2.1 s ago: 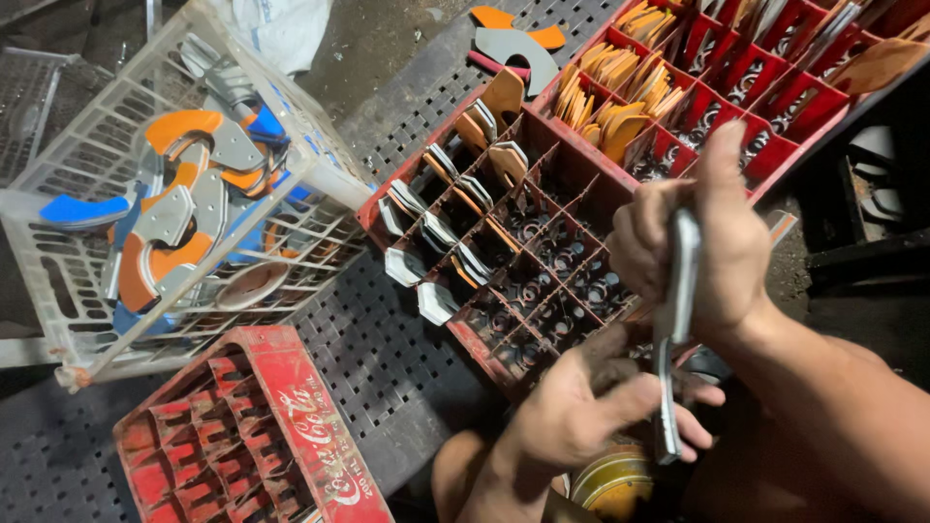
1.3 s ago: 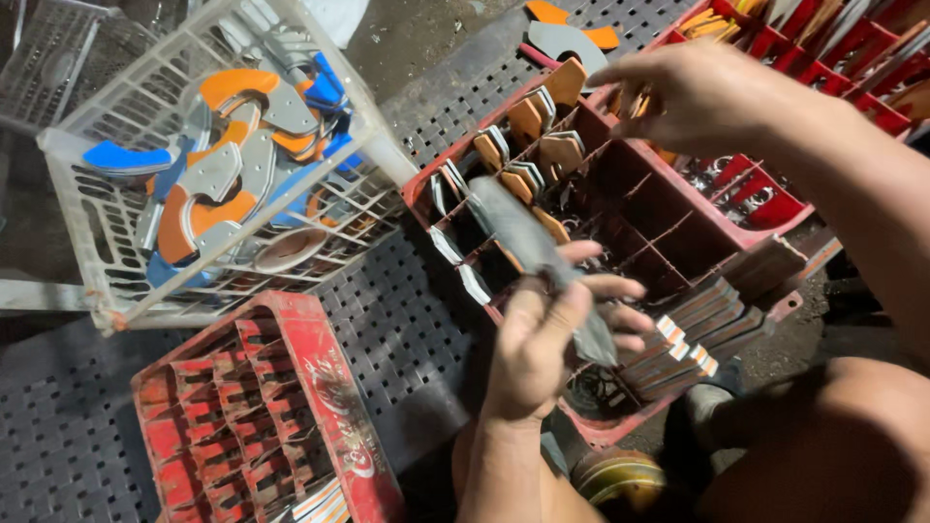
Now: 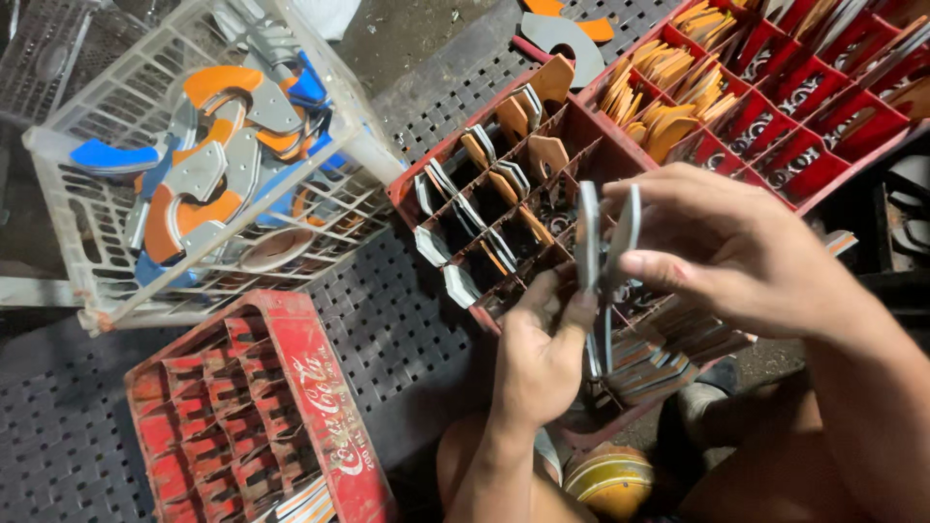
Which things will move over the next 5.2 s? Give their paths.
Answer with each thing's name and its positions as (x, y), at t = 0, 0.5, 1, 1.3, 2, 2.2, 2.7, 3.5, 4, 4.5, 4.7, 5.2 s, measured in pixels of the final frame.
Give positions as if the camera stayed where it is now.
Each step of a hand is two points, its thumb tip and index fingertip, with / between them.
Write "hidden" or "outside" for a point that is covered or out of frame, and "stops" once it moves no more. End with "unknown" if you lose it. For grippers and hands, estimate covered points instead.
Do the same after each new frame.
stack of curved grey plates: (590, 276) (605, 286) (611, 298) (626, 315) (627, 308) (626, 309) (645, 317) (675, 332) (640, 305) (636, 341) (595, 293) (580, 380)
left hand: (592, 290)/(598, 270) (605, 304)/(611, 281) (619, 320)/(630, 302) (630, 339)/(640, 317) (633, 333)/(638, 314) (632, 333)/(629, 310) (649, 343)/(652, 327) (621, 314)/(668, 370) (533, 307)/(607, 328) (536, 324)/(631, 366) (523, 333)/(567, 338) (532, 406)/(550, 376)
right hand: (628, 269)/(604, 195) (631, 278)/(604, 195) (633, 304)/(605, 178) (641, 334)/(603, 205) (657, 314)/(608, 171) (622, 274)/(588, 215) (745, 165)/(603, 197) (761, 152)/(681, 276) (811, 174)/(640, 275) (760, 187)/(652, 309) (634, 272)/(622, 253) (631, 386)/(605, 359)

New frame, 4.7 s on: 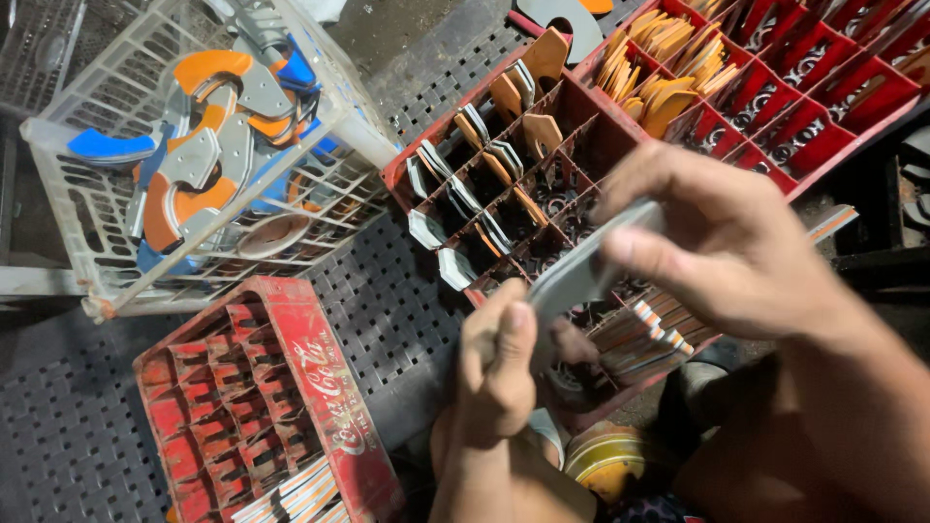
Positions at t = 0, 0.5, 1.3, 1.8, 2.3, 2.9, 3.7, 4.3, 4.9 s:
stack of curved grey plates: (584, 273) (573, 363) (549, 367) (561, 370) (568, 364) stops
stack of curved orange and grey plates: (542, 135) (542, 135) (542, 135) (542, 135) (542, 135) (533, 135) (534, 135) (515, 158) (524, 139)
left hand: (511, 315)/(560, 321) (526, 389)/(544, 360) (504, 396)/(525, 384) (499, 396)/(510, 385) (484, 296)/(511, 311) (580, 275)/(562, 291) (581, 290)/(557, 310) (588, 316)/(558, 321) (590, 318)/(558, 327)
right hand: (622, 250)/(613, 232) (625, 369)/(599, 341) (600, 385)/(579, 364) (645, 370)/(568, 329) (633, 132)/(616, 77) (538, 150)/(520, 136) (533, 149)/(525, 135) (533, 185)/(485, 154) (558, 159)/(520, 124)

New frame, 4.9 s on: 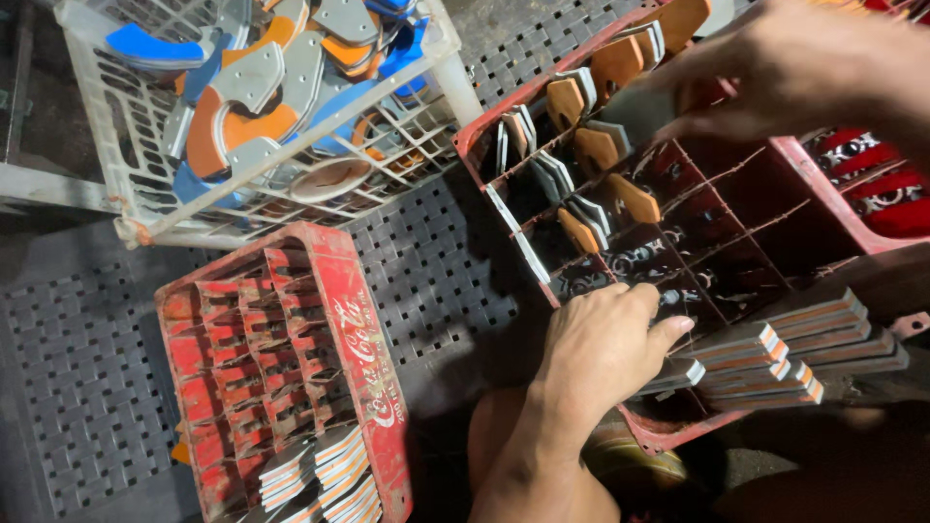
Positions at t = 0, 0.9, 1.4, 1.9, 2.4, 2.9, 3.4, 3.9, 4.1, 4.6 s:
stack of curved orange and grey plates: (651, 108) (889, 274) (868, 327) (923, 320) (924, 335) (898, 336) outside outside outside outside
left hand: (690, 322)/(644, 324) (783, 321)/(800, 290) (810, 358)/(814, 333) (821, 347)/(827, 336) (809, 364)/(813, 349) (815, 392)/(829, 324) (844, 413)/(850, 339) (875, 420)/(862, 405) (879, 427)/(862, 415) (874, 422)/(861, 401)
right hand: (678, 137)/(643, 90) (818, 325)/(917, 113) (803, 340)/(851, 182) (861, 293)/(836, 167) (865, 349)/(848, 190) (860, 361)/(823, 231) outside/(883, 195) outside outside outside

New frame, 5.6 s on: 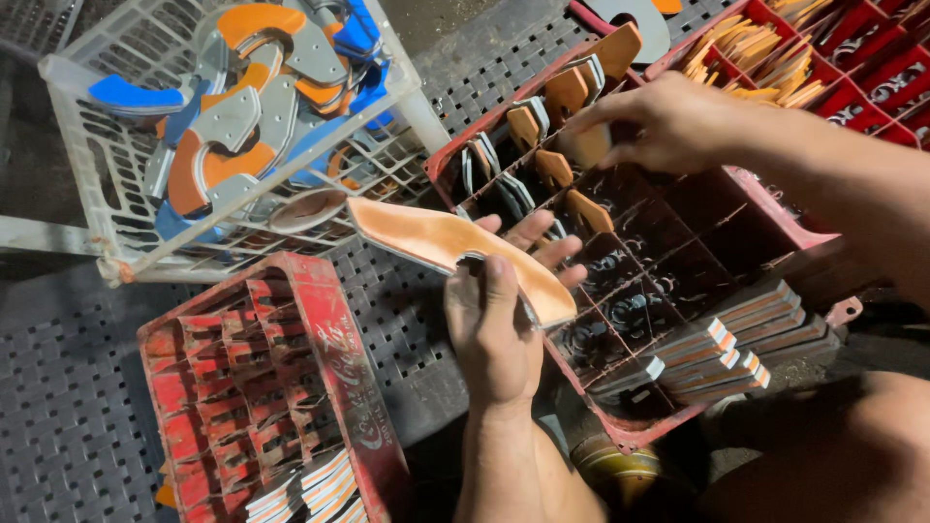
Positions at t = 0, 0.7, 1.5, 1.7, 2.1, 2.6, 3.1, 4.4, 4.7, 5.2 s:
stack of curved orange and grey plates: (462, 247) (638, 261) (721, 286) (720, 289) (725, 322) (729, 325) (727, 325) (794, 349) (794, 322) (776, 354)
curved grey plate with orange face: (587, 142) (768, 262) (735, 285) hidden hidden hidden hidden hidden hidden hidden
left hand: (494, 253)/(497, 214) (662, 287)/(661, 251) (701, 315)/(693, 274) (716, 330)/(711, 279) (728, 347)/(728, 325) (747, 346)/(745, 331) (738, 346)/(737, 300) (738, 344)/(753, 386) (702, 333)/(724, 352) (653, 374)/(723, 341)
right hand: (606, 167)/(567, 131) (799, 257)/(768, 157) (763, 301)/(751, 201) (755, 297)/(745, 200) (751, 324)/(740, 182) (744, 340)/(728, 193) (728, 294)/(687, 243) outside/(816, 307) outside/(817, 275) outside/(830, 332)

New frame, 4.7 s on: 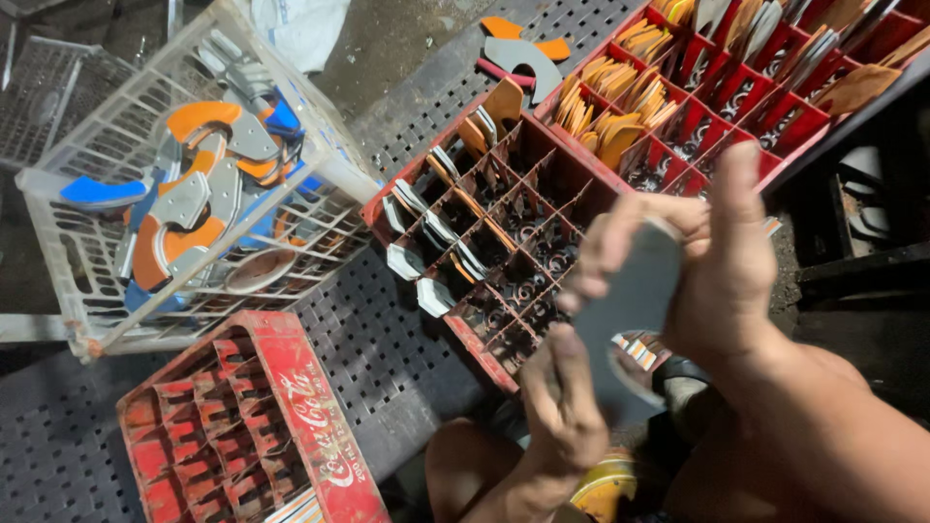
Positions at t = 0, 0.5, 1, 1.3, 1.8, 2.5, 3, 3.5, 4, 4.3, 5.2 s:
stack of curved orange and grey plates: (628, 312) (621, 341) (581, 389) (561, 387) (545, 385) (545, 388) (544, 389) (546, 386) (549, 386) stops
left hand: (569, 334)/(610, 348) (542, 377)/(611, 338) (579, 441)/(556, 397) (513, 375)/(514, 350) (524, 392)/(529, 370) (519, 411)/(528, 385) (519, 393)/(539, 372) (514, 394)/(530, 375) (518, 403)/(530, 382) (519, 393)/(531, 389) (526, 311)/(515, 318)
right hand: (757, 146)/(621, 271) (721, 186)/(628, 315) (652, 362)/(613, 338) (630, 388)/(596, 363) (597, 405)/(574, 377) (582, 396)/(566, 373) (581, 394)/(559, 376) (581, 406)/(556, 359) (585, 386)/(550, 355) (605, 388)/(560, 369) (518, 182)/(486, 166)

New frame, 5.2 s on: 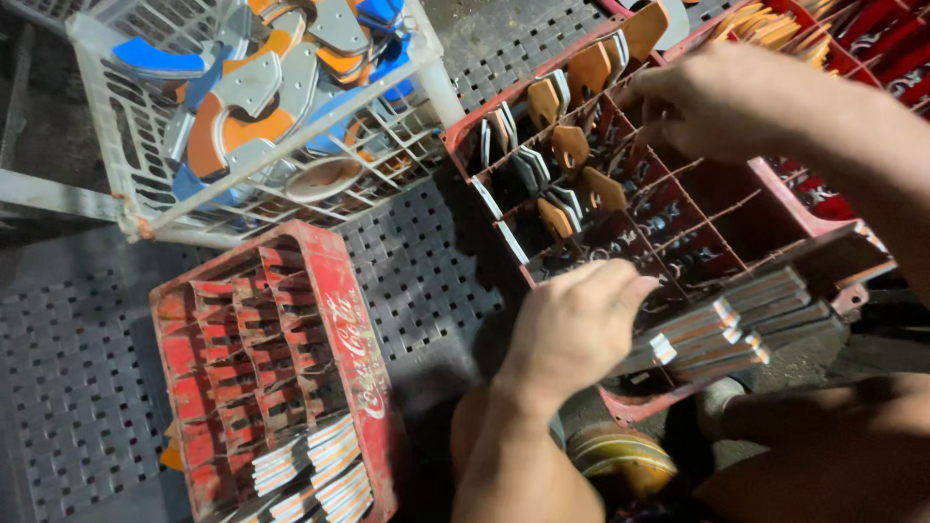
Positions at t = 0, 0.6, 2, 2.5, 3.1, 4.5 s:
pair of curved orange and grey plates: (602, 190) (604, 190) (579, 208) (752, 194) (736, 266) (746, 276)
left hand: (660, 276)/(636, 281) (649, 306)/(616, 304) (647, 309)/(618, 306) (675, 254)/(641, 216) (726, 294)/(737, 281) (742, 324)/(764, 307)
right hand: (651, 131)/(616, 105) (609, 216)/(588, 188) (585, 236)/(558, 185) (800, 233)/(797, 156) (717, 295)/(772, 112) (757, 296)/(734, 184)

